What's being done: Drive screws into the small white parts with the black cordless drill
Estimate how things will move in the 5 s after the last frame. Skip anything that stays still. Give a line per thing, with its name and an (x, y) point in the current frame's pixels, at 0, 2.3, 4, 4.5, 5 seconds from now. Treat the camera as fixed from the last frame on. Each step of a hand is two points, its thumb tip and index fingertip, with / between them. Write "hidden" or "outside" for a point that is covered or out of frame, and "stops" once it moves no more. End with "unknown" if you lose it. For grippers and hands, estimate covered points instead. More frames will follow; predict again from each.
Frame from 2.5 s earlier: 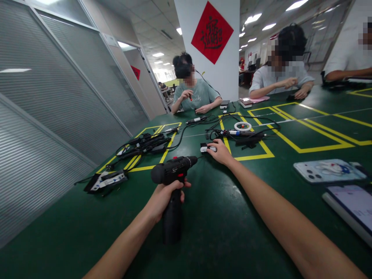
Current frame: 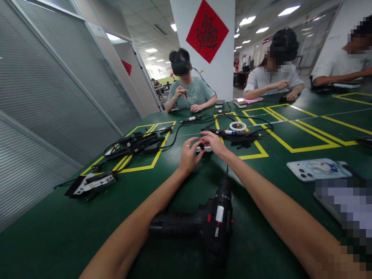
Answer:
small black holder plate: (203, 150) (41, 251) (41, 251) hidden hidden
left hand: (203, 151)/(202, 142) (131, 172)/(119, 151) unknown
right hand: (204, 138)/(200, 134) (209, 143)/(213, 146) (221, 142)/(219, 144) (223, 145)/(219, 143) (224, 150)/(217, 141)

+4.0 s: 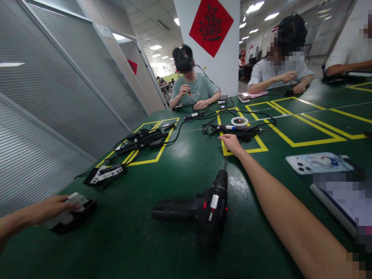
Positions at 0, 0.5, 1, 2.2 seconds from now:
small black holder plate: (78, 218) hidden hidden (89, 205)
right hand: (220, 137)/(219, 139) (222, 139)/(219, 138) stops

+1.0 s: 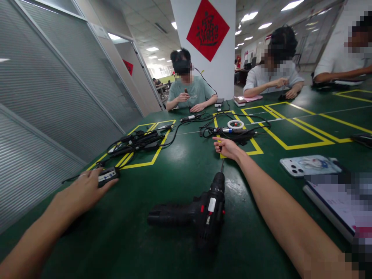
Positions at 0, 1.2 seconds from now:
left hand: (122, 172)/(113, 165) (184, 153)/(180, 147)

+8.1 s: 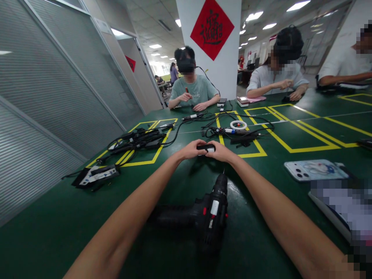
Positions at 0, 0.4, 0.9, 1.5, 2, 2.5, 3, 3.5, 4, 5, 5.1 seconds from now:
black cordless drill: (205, 215) (205, 215) (205, 216) (205, 215) (204, 214) (182, 190) (159, 167) (162, 173) stops
left hand: (207, 152)/(208, 143) (200, 187)/(206, 174) (193, 242)/(205, 196) (197, 230)/(209, 194) (199, 225)/(206, 204) unknown
right hand: (207, 154)/(207, 145) (206, 155)/(207, 144) (207, 153)/(207, 145) (208, 152)/(207, 144) (216, 136)/(212, 140) (207, 149)/(210, 141) stops

